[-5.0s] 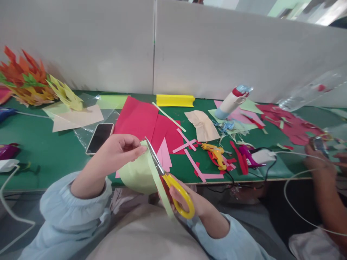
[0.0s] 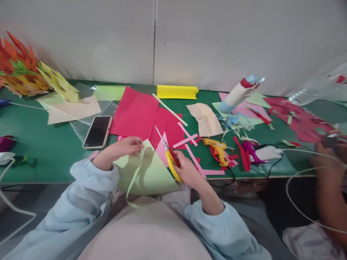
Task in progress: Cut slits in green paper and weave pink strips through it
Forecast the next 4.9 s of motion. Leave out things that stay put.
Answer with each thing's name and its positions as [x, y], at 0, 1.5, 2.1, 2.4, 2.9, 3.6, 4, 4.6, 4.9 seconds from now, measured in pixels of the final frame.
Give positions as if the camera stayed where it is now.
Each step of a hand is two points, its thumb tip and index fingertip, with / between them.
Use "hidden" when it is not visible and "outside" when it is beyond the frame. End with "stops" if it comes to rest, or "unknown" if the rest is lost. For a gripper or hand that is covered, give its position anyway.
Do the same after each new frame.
light green paper strip: [133, 179] [156, 143] [174, 130] [172, 97] [177, 116] [177, 120] stops
left hand: [147, 149]/[143, 148] [146, 128]/[143, 131] [150, 134]/[148, 138] [151, 137]/[150, 140] [152, 139]/[151, 143] [149, 135]/[148, 141] [142, 141]/[145, 137] [145, 141]/[144, 144] [143, 142]/[141, 143]
right hand: [167, 163]/[169, 156] [163, 161]/[163, 167] [187, 137]/[186, 142] [175, 96]/[174, 99] [184, 125]/[184, 128] [153, 159]/[159, 156] [153, 160]/[159, 157] [173, 161]/[179, 151] [177, 160]/[179, 150]

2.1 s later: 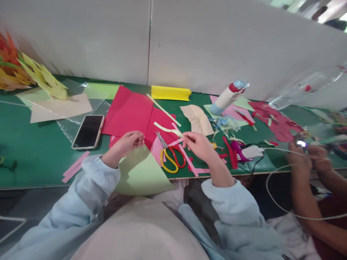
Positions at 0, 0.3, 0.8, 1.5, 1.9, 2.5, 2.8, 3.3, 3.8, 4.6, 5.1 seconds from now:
scissors with yellow and red handles: [169, 152] [169, 152] [169, 152] [169, 152] [169, 152] [166, 152] [166, 153] [187, 148] [189, 151] stops
light green paper sheet: [141, 173] [140, 173] [141, 174] [141, 173] [140, 173] [138, 173] [136, 173] [130, 168] [131, 167] [149, 135] [152, 148]
light green paper strip: [169, 130] [168, 98] [171, 117] [166, 115] stops
left hand: [144, 134]/[143, 138] [146, 137]/[144, 140] [146, 140]/[146, 143] [144, 135]/[143, 141] [136, 141]/[139, 137] [139, 141]/[139, 144] [138, 142]/[136, 143] [127, 135]/[125, 137] [119, 130]/[116, 131] [108, 155]/[112, 155] [117, 173]/[121, 171]
right hand: [181, 137]/[180, 142] [170, 97]/[169, 100] [177, 126]/[177, 128] [148, 159]/[153, 156] [147, 160]/[153, 157] [167, 160]/[173, 151] [171, 160]/[173, 150] [186, 153]/[194, 149] [169, 163]/[169, 160] [180, 151]/[175, 152] [170, 166]/[165, 164]

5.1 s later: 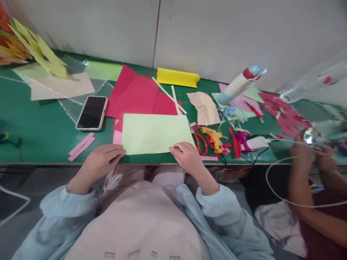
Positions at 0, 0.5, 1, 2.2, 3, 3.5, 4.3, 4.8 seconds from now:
light green paper sheet: [156, 134] [156, 134] [155, 132] [155, 134] [155, 133] [155, 133] [132, 125] [141, 145]
left hand: [122, 155]/[125, 154] [122, 155]/[125, 154] [125, 150]/[126, 146] [114, 155]/[116, 156] [131, 156]/[130, 159] [131, 158]/[131, 159] [119, 120]/[121, 121] [116, 125]/[116, 131]
right hand: [174, 151]/[169, 149] [147, 153]/[147, 155] [148, 147]/[146, 152] [145, 154]/[145, 156] [145, 153]/[146, 156] [138, 158]/[139, 156] [144, 105]/[140, 110] [140, 121]/[139, 120]

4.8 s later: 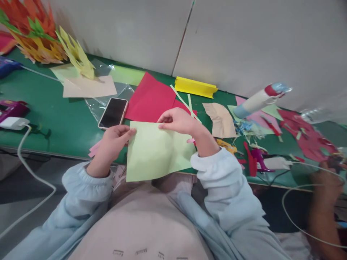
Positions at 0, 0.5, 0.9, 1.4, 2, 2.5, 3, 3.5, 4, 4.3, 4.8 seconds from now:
light green paper sheet: [158, 150] [158, 155] stops
left hand: [138, 129]/[135, 133] [130, 136]/[127, 133] [133, 148]/[136, 140] [135, 149]/[142, 138] [135, 150]/[142, 139] [134, 149]/[140, 140] [135, 149]/[138, 140] [133, 150]/[138, 139] [134, 149]/[140, 139] [135, 148]/[141, 139] [138, 149]/[141, 139]
right hand: [160, 127]/[158, 126] [147, 132]/[146, 134] [145, 136]/[141, 135] [145, 138]/[145, 140] [146, 140]/[145, 140] [147, 140]/[146, 140] [147, 140]/[146, 140] [146, 140]/[146, 141] [147, 140]/[145, 140] [152, 139]/[152, 139] [161, 140]/[157, 139]

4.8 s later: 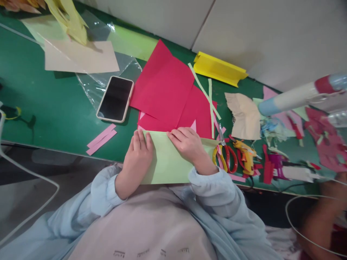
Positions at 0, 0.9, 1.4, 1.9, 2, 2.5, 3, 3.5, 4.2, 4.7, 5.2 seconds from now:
left hand: [145, 147]/[149, 134] [145, 146]/[147, 132] [144, 143]/[148, 132] [149, 144]/[161, 131] [150, 147]/[159, 136] [148, 153]/[153, 140] [156, 149]/[150, 133] [155, 150]/[147, 133] [154, 149]/[159, 134] [160, 148]/[161, 133] [165, 147]/[170, 133]
right hand: [173, 138]/[167, 135] [171, 137]/[167, 136] [170, 137]/[167, 136] [170, 137]/[167, 134] [170, 137]/[167, 135] [168, 137]/[166, 137] [167, 139]/[164, 138] [169, 139]/[166, 138] [178, 141]/[173, 140] [176, 141]/[173, 140] [185, 141]/[180, 139]

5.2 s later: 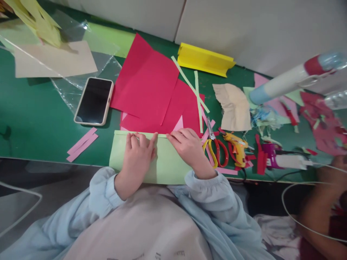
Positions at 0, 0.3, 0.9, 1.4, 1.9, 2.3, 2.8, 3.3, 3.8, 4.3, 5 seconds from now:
light green paper sheet: [157, 159] [159, 159] [158, 158] [158, 158] [160, 160] [160, 160] [159, 161] [156, 159] [148, 160] stops
left hand: [152, 147]/[156, 132] [153, 147]/[157, 132] [157, 146]/[162, 132] [166, 149]/[166, 134] [144, 153]/[133, 135] [144, 154]/[132, 135] [139, 153]/[132, 134] [170, 156]/[170, 140] [164, 158]/[166, 143] [166, 156]/[171, 141] [169, 156]/[176, 143]
right hand: [171, 139]/[167, 137] [177, 140]/[172, 138] [177, 140]/[172, 139] [176, 140]/[173, 139] [178, 141]/[174, 139] [177, 141]/[174, 140] [179, 144]/[175, 142] [180, 144]/[174, 142] [186, 147]/[181, 144] stops

